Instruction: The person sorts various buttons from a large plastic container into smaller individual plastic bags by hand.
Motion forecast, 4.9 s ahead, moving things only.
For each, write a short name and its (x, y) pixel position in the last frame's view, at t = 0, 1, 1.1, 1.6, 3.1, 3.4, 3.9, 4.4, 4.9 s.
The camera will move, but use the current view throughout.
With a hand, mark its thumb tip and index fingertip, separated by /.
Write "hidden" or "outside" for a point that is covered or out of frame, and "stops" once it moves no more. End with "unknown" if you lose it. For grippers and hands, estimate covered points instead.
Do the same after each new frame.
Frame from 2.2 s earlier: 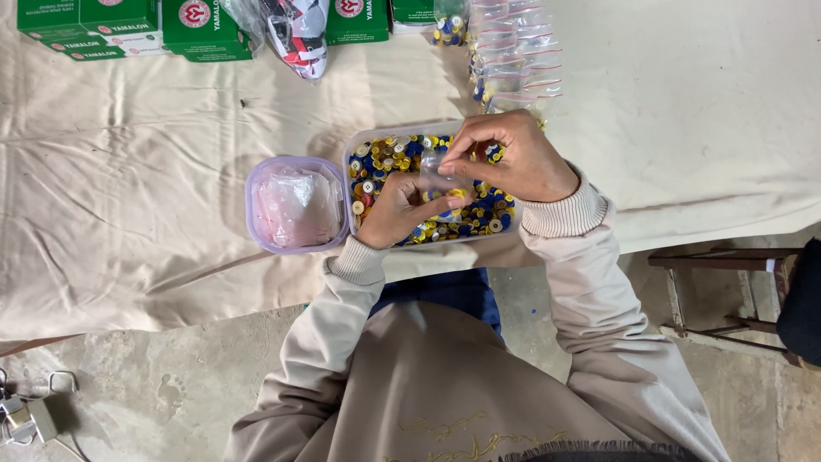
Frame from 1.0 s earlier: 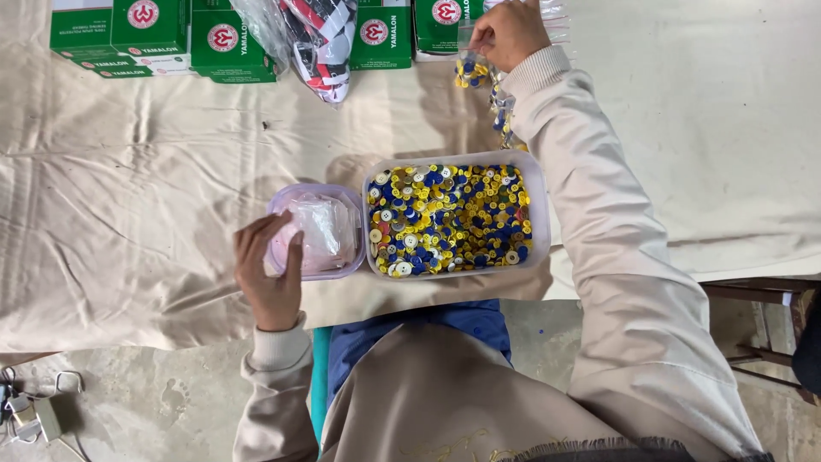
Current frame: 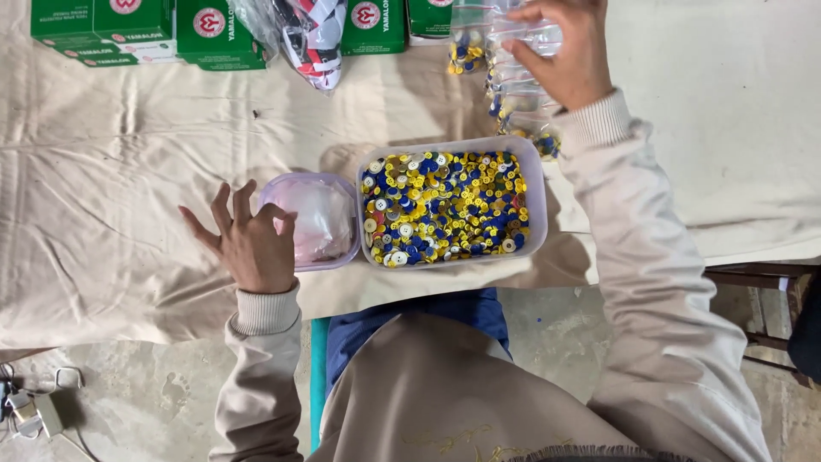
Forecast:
small clear zip bag: hidden (258, 199) (305, 208) (414, 228) (430, 246) (433, 251) (451, 241) (449, 238) (445, 233)
left hand: (284, 215)/(281, 215) (258, 208)/(263, 208) (292, 211)/(295, 210) (399, 231)/(370, 221) (452, 264)/(438, 232) (412, 243)/(428, 229) (430, 250)/(428, 208) (465, 247)/(458, 214) (457, 233)/(451, 220)
right hand: (504, 44)/(517, 31) (443, 234)/(439, 224) (431, 246)/(425, 238) (437, 243)/(445, 254) (443, 246)/(442, 247) (445, 261)/(448, 248) (477, 252)/(476, 233) (457, 244)/(463, 224) (454, 237)/(460, 222)

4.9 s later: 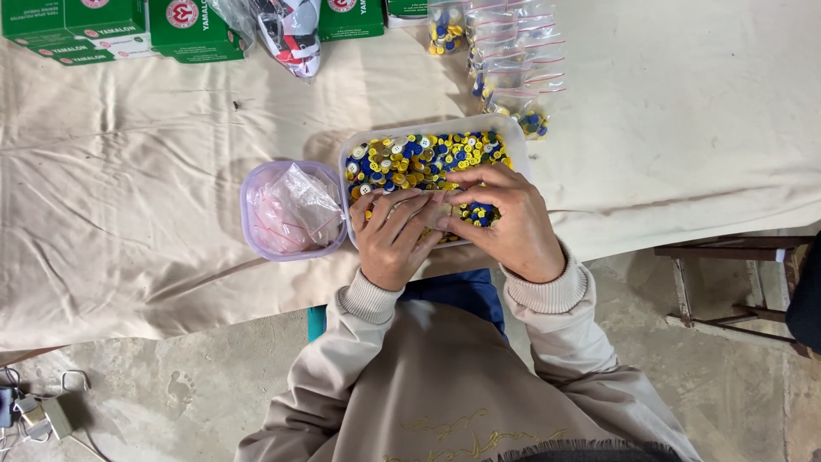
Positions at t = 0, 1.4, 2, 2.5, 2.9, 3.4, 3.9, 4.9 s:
pinch of blue and yellow buttons: hidden (469, 192) (439, 197) (442, 202) (444, 199) (443, 198) (427, 205) hidden
left hand: (445, 213)/(438, 200) (443, 218)/(420, 190) (443, 216)/(420, 192) (443, 217)/(420, 192) (441, 216)/(419, 190) (440, 213)/(417, 189) (440, 216)/(417, 191) (440, 215)/(410, 187)
right hand: (441, 217)/(446, 201) (468, 200)/(467, 182) (433, 209)/(432, 191) (441, 210)/(435, 191) (439, 209)/(438, 193) (437, 206)/(432, 192) (421, 200)/(416, 186) (454, 232)/(462, 221)

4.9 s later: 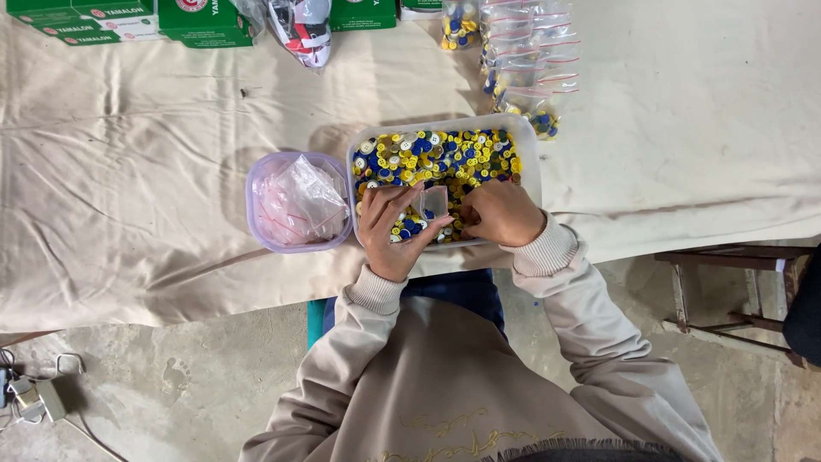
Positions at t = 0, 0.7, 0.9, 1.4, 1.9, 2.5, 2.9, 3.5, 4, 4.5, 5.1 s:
pinch of blue and yellow buttons: hidden (484, 194) (472, 195) (456, 198) (454, 196) (449, 197) (444, 192) (452, 192) hidden hidden hidden
right hand: (460, 230)/(468, 220) (477, 205)/(476, 189) (469, 205)/(468, 187) (454, 206)/(451, 190) (453, 202)/(448, 189) (444, 203)/(437, 192) (442, 198)/(437, 185) (438, 200)/(439, 178) (468, 189)/(462, 180) (459, 210)/(457, 204) (471, 202)/(467, 180)

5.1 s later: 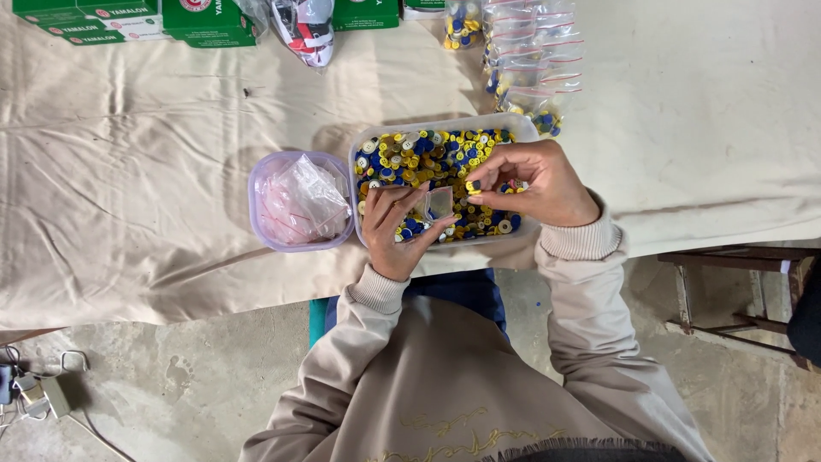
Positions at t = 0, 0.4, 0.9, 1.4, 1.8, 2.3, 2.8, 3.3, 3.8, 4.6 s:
pinch of blue and yellow buttons: (475, 186) (450, 192) (451, 202) hidden hidden hidden hidden hidden hidden hidden
pinch of yellow buttons: hidden hidden hidden hidden hidden hidden (472, 190) (451, 192) (449, 196) hidden
right hand: (472, 200)/(468, 178) (448, 206)/(447, 183) (448, 213)/(443, 190) (455, 198)/(447, 187) (466, 207)/(458, 193) (450, 207)/(449, 205) (465, 198)/(463, 183) (447, 202)/(449, 190) (448, 199)/(436, 188) (458, 194)/(451, 189)

